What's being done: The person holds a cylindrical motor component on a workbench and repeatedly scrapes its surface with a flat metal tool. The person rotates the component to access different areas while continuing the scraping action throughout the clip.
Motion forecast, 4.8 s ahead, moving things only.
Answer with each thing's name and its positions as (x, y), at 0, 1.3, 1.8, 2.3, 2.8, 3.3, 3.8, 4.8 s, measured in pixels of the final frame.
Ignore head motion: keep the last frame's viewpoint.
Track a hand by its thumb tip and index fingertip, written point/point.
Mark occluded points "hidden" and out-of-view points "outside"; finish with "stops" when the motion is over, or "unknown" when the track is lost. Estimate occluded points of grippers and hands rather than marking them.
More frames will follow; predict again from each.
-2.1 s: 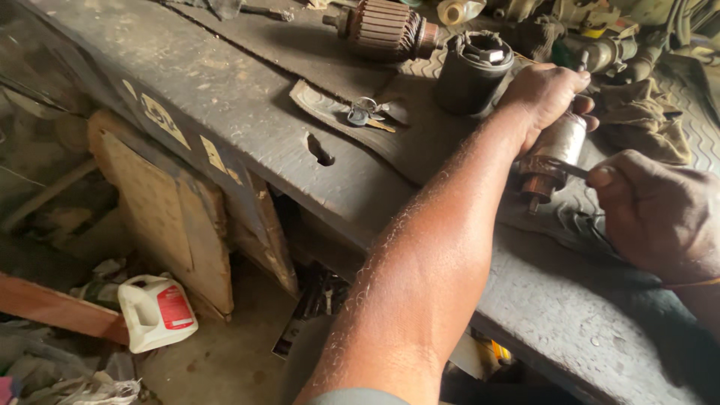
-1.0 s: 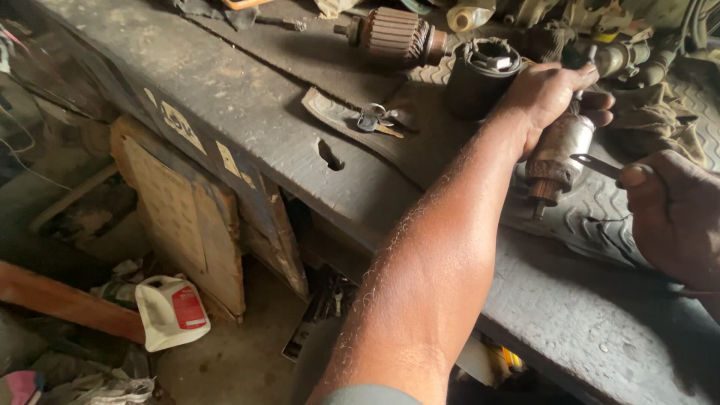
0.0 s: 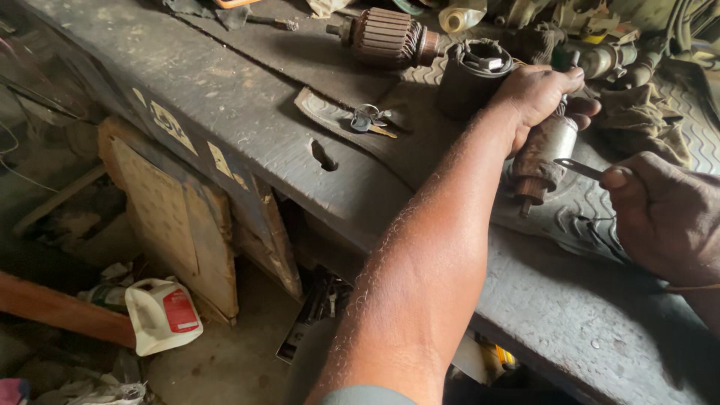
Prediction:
flat metal hacksaw blade: (586, 171) (579, 168) (555, 170) (579, 169) (587, 173) (562, 178) (584, 171) (579, 231)
right hand: (614, 172)/(607, 179) (596, 163)/(600, 175) (589, 174)/(600, 184) (605, 167)/(606, 174) (608, 174)/(605, 181) (590, 175)/(593, 183) (608, 166)/(603, 171) (587, 202)/(596, 196)

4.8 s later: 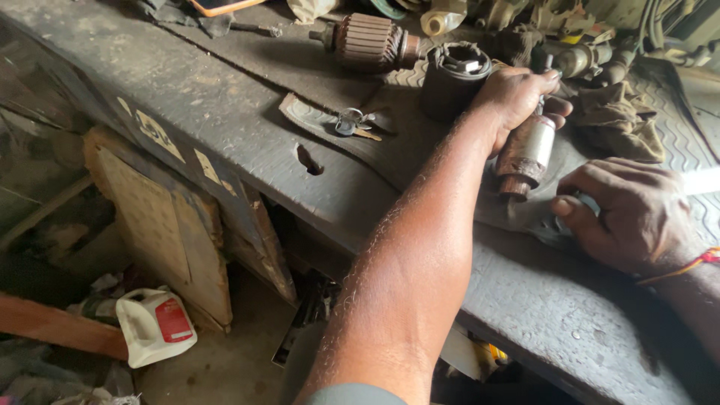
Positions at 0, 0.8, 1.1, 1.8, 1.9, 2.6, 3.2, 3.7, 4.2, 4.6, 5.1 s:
silver motor armature with shaft: (529, 150) (526, 147) (529, 149) (526, 153) (526, 153) (528, 152) (524, 152) (523, 151) (533, 144) (532, 144) (536, 133)
left hand: (557, 75)/(561, 90) (550, 82)/(554, 92) (552, 81)/(557, 91) (553, 87)/(554, 93) (554, 88)/(555, 92) (554, 82)/(557, 86) (548, 83)/(551, 85) (550, 80)/(550, 85) (561, 53)/(572, 57) (546, 67)/(551, 79) (544, 66)/(538, 82)
right hand: (560, 198)/(568, 193) (558, 188)/(567, 183) (566, 184)/(572, 172) (567, 187)/(573, 176) (565, 188)/(570, 178) (561, 191)/(563, 180) (559, 204)/(570, 192) (562, 196)/(568, 188) (574, 184)/(575, 173) (577, 181)/(574, 171) (533, 126)/(556, 97)

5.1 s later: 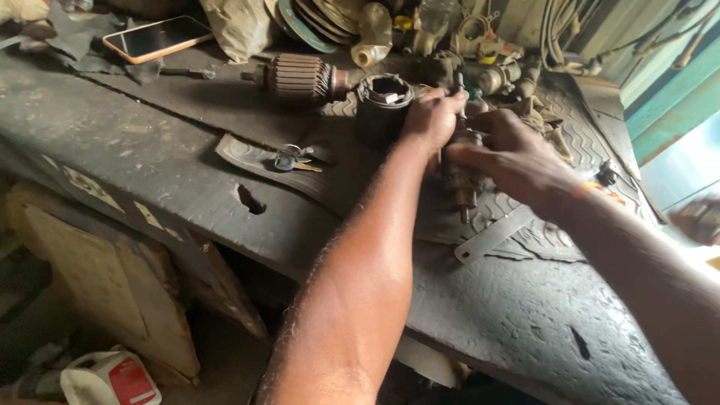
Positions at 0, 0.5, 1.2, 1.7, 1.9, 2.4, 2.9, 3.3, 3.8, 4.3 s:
left hand: (464, 96)/(462, 109) (484, 98)/(492, 114) (475, 96)/(473, 111) (475, 94)/(482, 109) (474, 93)/(477, 109) (472, 92)/(472, 106) (476, 99)/(477, 117) (471, 98)/(475, 114) (464, 99)/(479, 116) (479, 87)/(489, 99)
right hand: (454, 153)/(472, 124) (462, 149)/(489, 98) (457, 153)/(488, 104) (476, 151)/(487, 99) (471, 151)/(491, 100) (460, 157)/(484, 101) (463, 157)/(488, 102) (460, 155)/(493, 98) (480, 136)/(497, 101) (464, 160)/(476, 116)

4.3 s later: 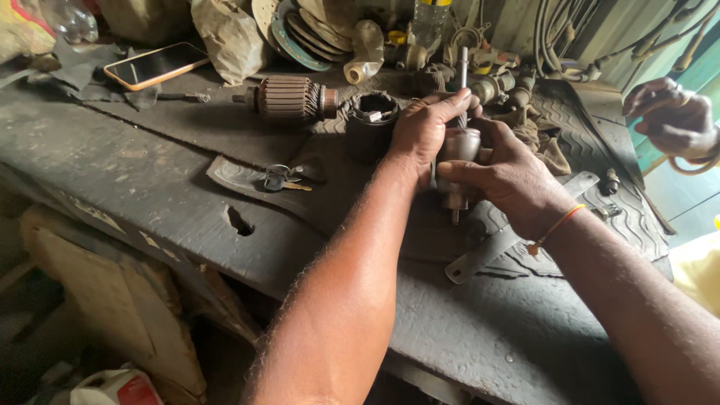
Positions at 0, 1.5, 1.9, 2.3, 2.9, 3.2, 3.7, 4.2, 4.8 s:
silver motor armature with shaft: (459, 153) (449, 138) (443, 144) (440, 147) (435, 142) (431, 144) (431, 142) (429, 145) (431, 148)
flat metal hacksaw blade: (504, 239) (504, 239) (470, 257) (469, 255) (570, 183) (570, 171) (571, 170) (570, 157) (577, 166)
left hand: (464, 91)/(475, 102) (468, 97)/(461, 107) (468, 108)/(463, 111) (467, 110)/(459, 117) (459, 106)/(460, 120) (452, 111)/(453, 118) (456, 77)/(448, 96) (458, 105)/(447, 112) (459, 116)/(454, 111)
right hand: (450, 166)/(462, 120) (478, 198)/(474, 183) (474, 271)/(450, 227) (469, 271)/(457, 241) (447, 202)/(440, 188) (454, 169)/(451, 155) (456, 166)/(459, 154) (450, 173)/(450, 161) (453, 165)/(459, 153)

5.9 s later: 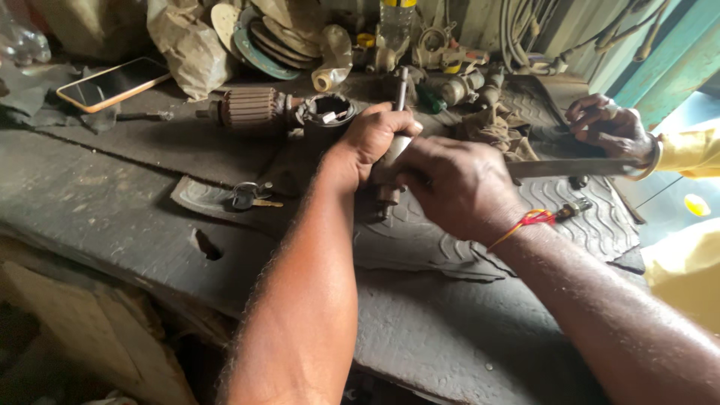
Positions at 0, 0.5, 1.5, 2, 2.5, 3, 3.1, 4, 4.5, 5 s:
silver motor armature with shaft: (393, 156) (392, 156) (450, 187) (394, 157) (404, 157) (401, 159) (405, 159) (401, 156) stops
flat metal hacksaw blade: (520, 170) (522, 175) (455, 201) (523, 181) (540, 183) (539, 180) (547, 181) (545, 176) (543, 177) (539, 175)
left hand: (415, 122)/(414, 123) (413, 123)/(411, 123) (482, 156)/(484, 160) (417, 121)/(417, 122) (437, 117)/(428, 124) (431, 127)/(422, 125) (431, 128)/(421, 124) (420, 123)/(416, 124) stops
right hand: (404, 180)/(403, 168) (409, 173)/(415, 162) (444, 210)/(446, 193) (409, 176)/(414, 161) (413, 173)/(419, 162) (421, 171)/(416, 152) (420, 170)/(417, 155) (423, 167)/(427, 156) (420, 173)/(426, 159) (415, 174)/(423, 165)

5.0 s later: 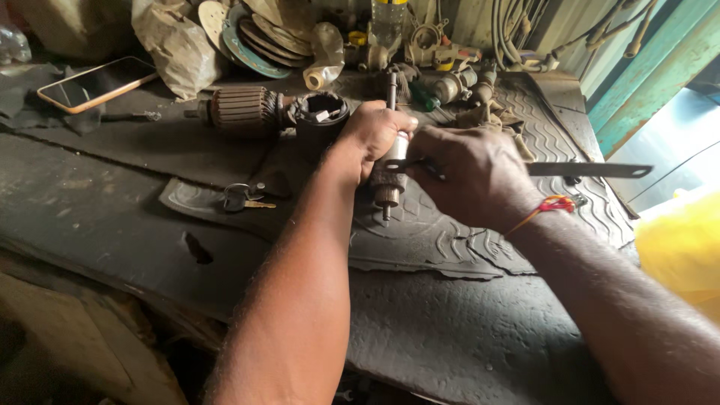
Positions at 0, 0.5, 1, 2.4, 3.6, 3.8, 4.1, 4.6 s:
left hand: (414, 122)/(411, 125) (425, 118)/(423, 125) (417, 129)/(413, 131) (416, 131)/(408, 134) (423, 128)/(422, 131) (429, 130)/(426, 135) stops
right hand: (408, 170)/(416, 162) (417, 173)/(419, 162) (415, 170)/(416, 158) (409, 172)/(408, 162) (416, 174)/(412, 158) (416, 179)/(411, 163) (423, 174)/(415, 159) (418, 174)/(413, 166)

